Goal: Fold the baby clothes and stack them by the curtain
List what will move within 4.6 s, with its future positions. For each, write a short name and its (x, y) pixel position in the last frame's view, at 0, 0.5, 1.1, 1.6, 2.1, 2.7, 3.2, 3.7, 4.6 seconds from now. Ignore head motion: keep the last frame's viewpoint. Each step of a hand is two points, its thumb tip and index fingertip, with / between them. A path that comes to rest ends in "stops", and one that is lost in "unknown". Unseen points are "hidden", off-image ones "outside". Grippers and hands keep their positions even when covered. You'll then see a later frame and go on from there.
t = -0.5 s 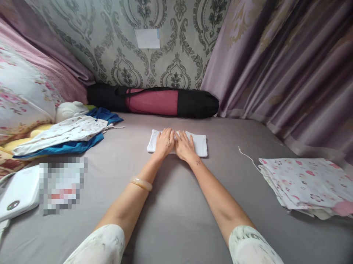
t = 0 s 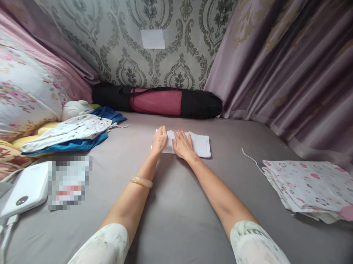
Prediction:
left hand: (164, 127)/(169, 130) (153, 124)/(160, 126) (144, 124)/(151, 125) (144, 125)/(151, 126) (176, 138)/(176, 132) (177, 140)/(175, 135) (172, 139)/(170, 135) (168, 138)/(165, 134) (180, 141)/(178, 135)
right hand: (173, 140)/(175, 134) (168, 139)/(170, 133) (161, 139)/(165, 133) (151, 139)/(153, 133) (179, 141)/(178, 134) (184, 141)/(184, 135) (187, 141)/(187, 135) (192, 141)/(194, 135) (184, 142)/(184, 135)

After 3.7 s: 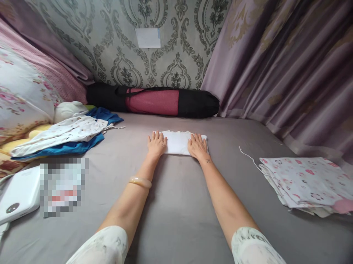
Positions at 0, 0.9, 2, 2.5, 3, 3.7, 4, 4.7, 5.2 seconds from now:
plain white baby garment: (179, 143) (179, 143) (179, 143) (179, 143) (179, 143) (179, 144) (179, 143) (183, 159) (181, 170)
left hand: (166, 138)/(162, 134) (178, 141)/(176, 135) (164, 138)/(160, 133) (174, 140)/(171, 134) (175, 140)/(176, 138) (165, 135)/(164, 133) (165, 132)/(164, 131) (152, 152)/(161, 149) (147, 176)/(159, 173)
right hand: (190, 140)/(192, 135) (182, 142)/(182, 134) (196, 139)/(199, 134) (185, 140)/(185, 134) (181, 140)/(180, 135) (195, 137)/(194, 135) (196, 135)/(196, 134) (210, 157)/(204, 156) (214, 180)/(201, 177)

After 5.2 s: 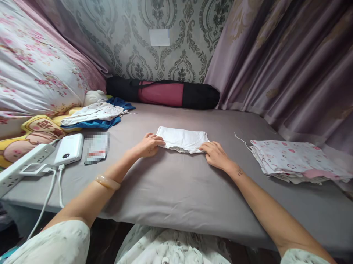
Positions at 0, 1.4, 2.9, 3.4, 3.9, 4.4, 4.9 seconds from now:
left hand: (156, 146)/(165, 146) (171, 135)/(167, 130) (180, 139)/(179, 133) (167, 136)/(166, 130) (157, 133)/(160, 128) (152, 133)/(156, 126) (149, 132)/(153, 126)
right hand: (209, 152)/(199, 151) (194, 138)/(198, 133) (186, 138)/(187, 132) (178, 136)/(179, 131) (171, 135)/(173, 130) (165, 135)/(167, 129) (158, 133)/(161, 127)

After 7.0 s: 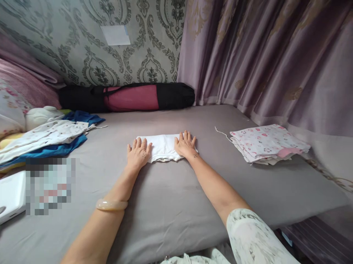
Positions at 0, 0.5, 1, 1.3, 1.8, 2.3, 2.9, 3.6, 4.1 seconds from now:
plain white baby garment: (163, 147) (164, 149) (163, 149) (162, 150) (206, 142) (271, 131) (283, 135) (268, 140) (268, 141)
left hand: (150, 145)/(146, 140) (147, 144)/(142, 140) (141, 146)/(133, 148) (144, 146)/(135, 147) (185, 133)/(180, 135) (246, 129)/(240, 131) (257, 135)/(250, 135) (259, 145)/(249, 140) (251, 150)/(243, 142)
right hand: (177, 138)/(181, 133) (182, 138)/(184, 132) (185, 140)/(187, 143) (188, 144)/(187, 142) (230, 131)/(227, 130) (295, 120)/(294, 120) (317, 123)/(311, 121) (295, 137)/(294, 131) (290, 136)/(291, 135)

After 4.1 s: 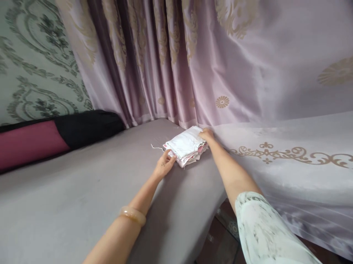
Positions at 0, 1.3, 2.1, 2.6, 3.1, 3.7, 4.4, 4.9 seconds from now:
plain white baby garment: (186, 142) (165, 150) stops
white printed baby wrap top: hidden hidden hidden hidden hidden outside (52, 189) (47, 198)
left hand: (177, 156)/(172, 151) (16, 237)/(7, 241) outside unknown
right hand: (200, 133)/(201, 131) (134, 156)/(132, 154) (83, 191)/(86, 183) (83, 190)/(88, 182) (84, 191)/(88, 181) (84, 191)/(86, 182) (67, 192)/(71, 184) (69, 184)/(81, 190)

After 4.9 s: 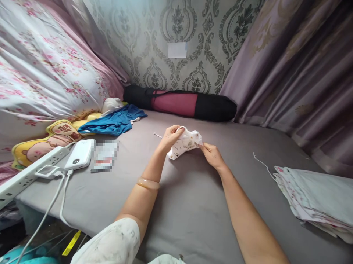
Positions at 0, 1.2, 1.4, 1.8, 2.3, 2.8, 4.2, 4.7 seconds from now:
white printed baby wrap top: (185, 142) (195, 158) (195, 157) (201, 153) (205, 152) (205, 151) (203, 130) (196, 126)
left hand: (187, 128)/(185, 132) (198, 142)/(197, 148) (195, 137)/(194, 143) (188, 140)/(186, 143) (198, 152)/(192, 147) (191, 141)/(186, 144) (178, 97)/(175, 99) unknown
right hand: (200, 144)/(198, 151) (199, 146)/(195, 143) (202, 143)/(199, 146) (214, 140)/(212, 143) (219, 137)/(216, 140) (221, 137)/(217, 139) (244, 113)/(241, 117) (238, 102)/(234, 109)

